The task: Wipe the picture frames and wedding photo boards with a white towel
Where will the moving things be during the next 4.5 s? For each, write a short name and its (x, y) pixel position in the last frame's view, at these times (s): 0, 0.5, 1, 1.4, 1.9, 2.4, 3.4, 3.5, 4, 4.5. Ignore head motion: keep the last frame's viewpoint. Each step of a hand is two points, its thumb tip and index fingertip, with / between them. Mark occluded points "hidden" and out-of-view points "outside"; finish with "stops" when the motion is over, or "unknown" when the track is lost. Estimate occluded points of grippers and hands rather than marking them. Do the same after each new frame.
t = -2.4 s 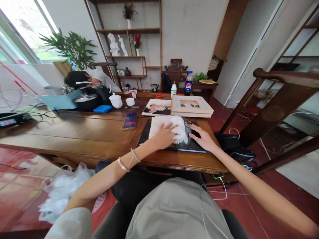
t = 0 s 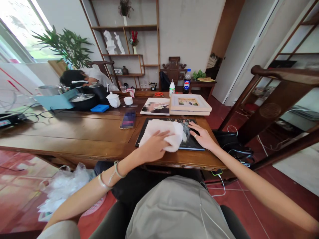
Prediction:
white towel: (162, 134) (155, 119) (158, 147) (154, 121) (148, 131) (150, 126) (157, 130) (158, 124) (163, 138) (167, 120)
left hand: (161, 149)/(171, 147) (157, 128)/(160, 127) (156, 162)/(165, 163) (155, 131)/(154, 130) (149, 142)/(150, 144) (154, 136)/(152, 136) (159, 141)/(163, 140) (163, 133)/(165, 131) (169, 154)/(169, 151) (175, 128)/(174, 125)

